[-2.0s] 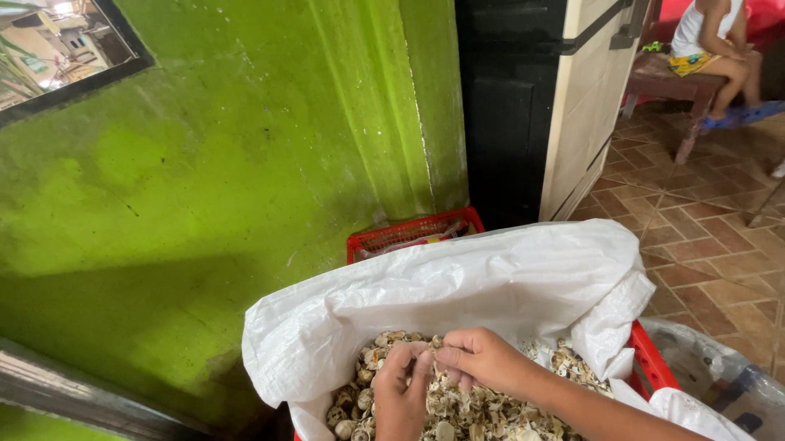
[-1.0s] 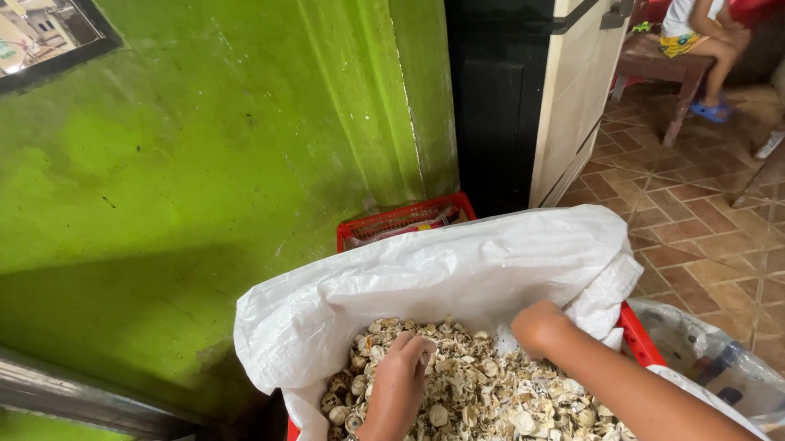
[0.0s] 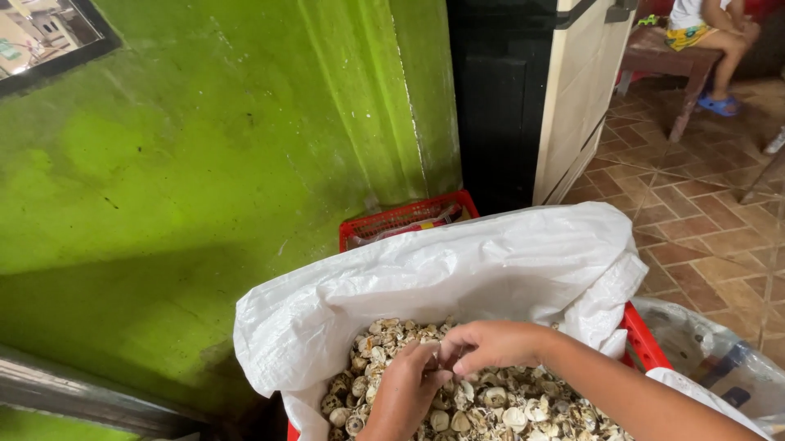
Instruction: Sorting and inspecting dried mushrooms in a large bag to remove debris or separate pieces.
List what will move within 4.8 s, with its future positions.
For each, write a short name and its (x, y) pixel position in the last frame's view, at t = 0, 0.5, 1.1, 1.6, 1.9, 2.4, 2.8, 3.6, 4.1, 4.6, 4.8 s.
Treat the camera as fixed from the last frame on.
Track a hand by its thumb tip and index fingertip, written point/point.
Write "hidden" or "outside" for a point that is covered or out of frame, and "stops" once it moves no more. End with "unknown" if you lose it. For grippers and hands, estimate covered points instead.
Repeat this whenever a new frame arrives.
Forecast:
round speckled dried mushroom piece: hidden (436, 383) (425, 347) (428, 338) (420, 340) (426, 342) (428, 336) (421, 339) stops
left hand: (447, 371)/(446, 350) (445, 407)/(442, 388) (432, 353)/(426, 347) (427, 342)/(431, 341) (417, 338)/(423, 341) (418, 339)/(423, 336) (419, 338)/(430, 331) (417, 340)/(426, 344) (432, 347)/(420, 323) (428, 344)/(424, 332) (438, 348)/(427, 337)
right hand: (457, 373)/(449, 372) (455, 399)/(457, 393) (432, 352)/(435, 352) (435, 330)/(429, 326) (424, 349)/(411, 331) (423, 351)/(417, 345) (427, 344)/(426, 345) (422, 346)/(413, 332) (426, 335)/(430, 349) stops

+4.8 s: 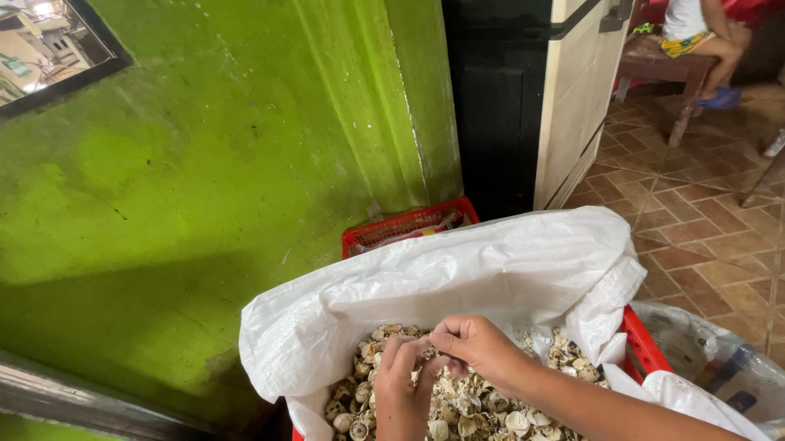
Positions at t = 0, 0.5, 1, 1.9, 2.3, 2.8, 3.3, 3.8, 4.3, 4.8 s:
left hand: (442, 355)/(431, 344) (416, 341)/(423, 347) (433, 353)/(440, 363) (432, 354)/(445, 373) (426, 350)/(447, 379) (444, 356)/(427, 353) (425, 349)/(423, 345) (418, 347)/(417, 370) (423, 346)/(435, 380) (419, 344)/(440, 378)
right hand: (430, 340)/(433, 353) (427, 346)/(419, 336) (435, 341)/(447, 357) (432, 342)/(440, 357) (429, 349)/(429, 357) (431, 345)/(444, 362) (432, 346)/(417, 359) (425, 366)/(433, 377) (433, 351)/(442, 364) (428, 352)/(436, 365)

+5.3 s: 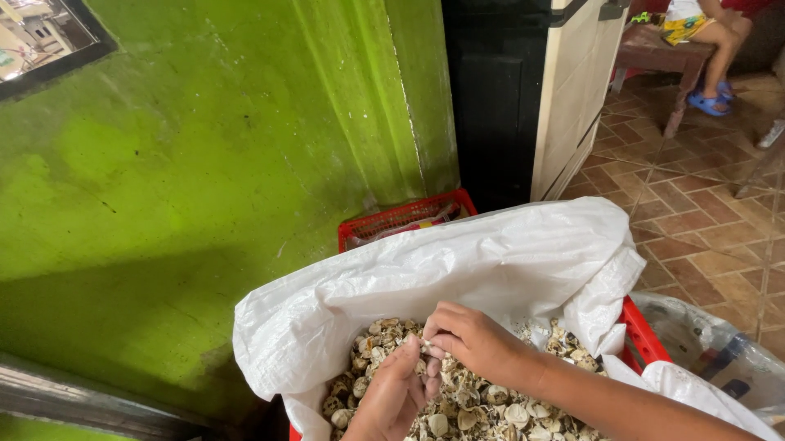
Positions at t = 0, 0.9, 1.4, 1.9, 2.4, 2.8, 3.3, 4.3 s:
thin whitish dried mushroom piece: hidden hidden hidden (488, 387) (455, 356) (458, 353) (457, 346) hidden
left hand: (417, 337)/(437, 350) (420, 353)/(439, 342) (417, 336)/(415, 369) (428, 353)/(436, 357) (473, 373)/(459, 354) (453, 365)/(458, 346) (439, 354)/(451, 346) (451, 365)/(460, 361)
right hand: (433, 340)/(434, 349) (495, 401)/(491, 383) (505, 403)/(481, 377) (493, 397)/(502, 391) (464, 351)/(459, 369) (467, 359)/(461, 370) (472, 352)/(465, 359) (477, 379)/(478, 379)

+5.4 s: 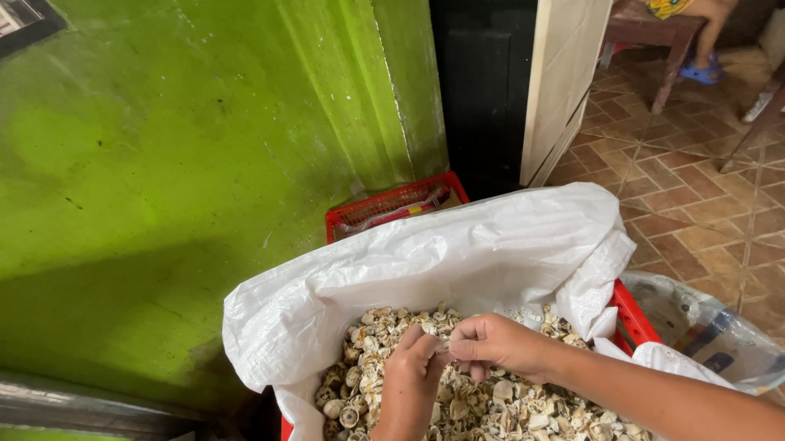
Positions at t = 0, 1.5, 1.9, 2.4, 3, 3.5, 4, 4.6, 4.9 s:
left hand: (447, 354)/(449, 349) (440, 341)/(436, 367) (437, 360)/(448, 332) (441, 357)/(441, 317) (422, 344)/(434, 327) (420, 343)/(423, 364) (428, 357)/(443, 350) (436, 347)/(426, 381) (427, 366)/(438, 373)
right hand: (446, 352)/(461, 360) (444, 360)/(457, 368) (450, 353)/(460, 368) (451, 357)/(436, 363) (454, 395)/(447, 383) (463, 341)/(464, 347) (458, 362)/(457, 368) (463, 371)/(460, 361) (471, 351)/(479, 361)

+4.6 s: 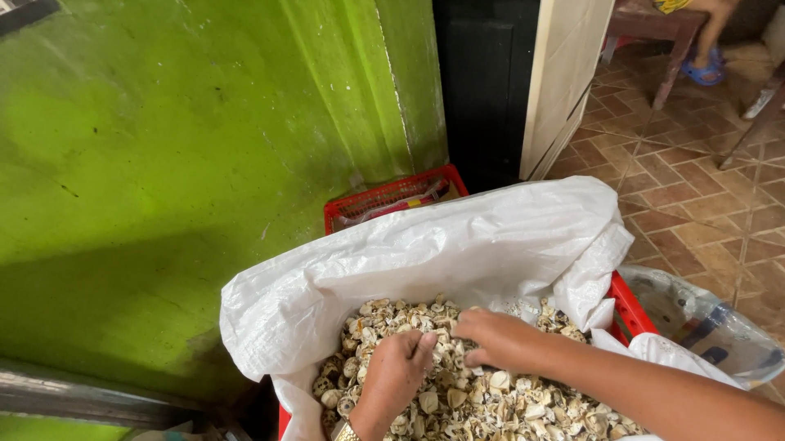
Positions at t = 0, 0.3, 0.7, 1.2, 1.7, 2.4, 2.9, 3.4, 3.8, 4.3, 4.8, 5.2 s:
ragged white dried mushroom piece: hidden hidden hidden (462, 334) (445, 332) hidden hidden hidden hidden hidden hidden hidden
small tan dried mushroom piece: hidden hidden hidden hidden hidden hidden (436, 342) (441, 347) (406, 329) (409, 335) hidden hidden
flaky cream dried mushroom piece: hidden hidden hidden hidden hidden hidden hidden hidden hidden hidden (444, 358) (431, 345)
left hand: (435, 336)/(426, 369) (427, 355)/(437, 362) (442, 345)/(431, 367) (448, 348)/(437, 373) (436, 346)/(448, 341) (422, 340)/(411, 352) (453, 350)/(456, 353) (449, 344)/(452, 355) (419, 322)/(426, 339) (421, 330)/(432, 348) (435, 339)/(451, 332) (428, 333)/(430, 319)
right hand: (462, 360)/(459, 350) (470, 340)/(478, 351) (468, 327)/(473, 338) (464, 327)/(457, 332) (453, 328)/(444, 326) (458, 385)/(453, 375) (450, 356)/(461, 355) (444, 349)/(452, 356) (438, 382)/(435, 379) (448, 331)/(454, 345) (441, 337)/(450, 346) (431, 360)/(411, 323)

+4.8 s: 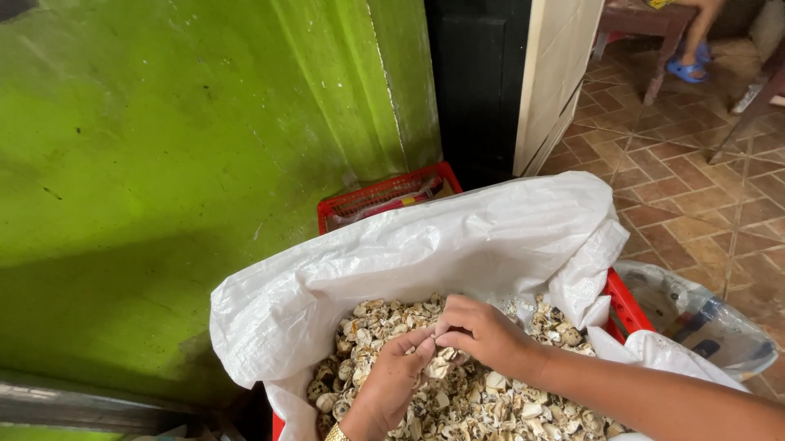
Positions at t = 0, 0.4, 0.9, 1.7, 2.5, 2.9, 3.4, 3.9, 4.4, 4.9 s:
flaky cream dried mushroom piece: (442, 359) (429, 346) (435, 361) (437, 344) (440, 343) (441, 341) (435, 339) (433, 344) (433, 334) (440, 340)
left hand: (433, 339)/(448, 331) (425, 333)/(427, 319) (434, 341)/(443, 329) (430, 331)/(449, 352) (429, 328)/(449, 363) (427, 330)/(449, 361) (431, 329)/(438, 363) (421, 325)/(454, 357) (432, 333)/(441, 349) (438, 336)/(447, 358)
right hand: (438, 338)/(448, 346) (429, 361)/(408, 324) (437, 340)/(442, 351) (438, 335)/(455, 349) (440, 331)/(453, 347) (439, 332)/(449, 352) (439, 332)/(441, 343) (440, 345)/(440, 350) (438, 341)/(428, 341) (442, 328)/(457, 344)

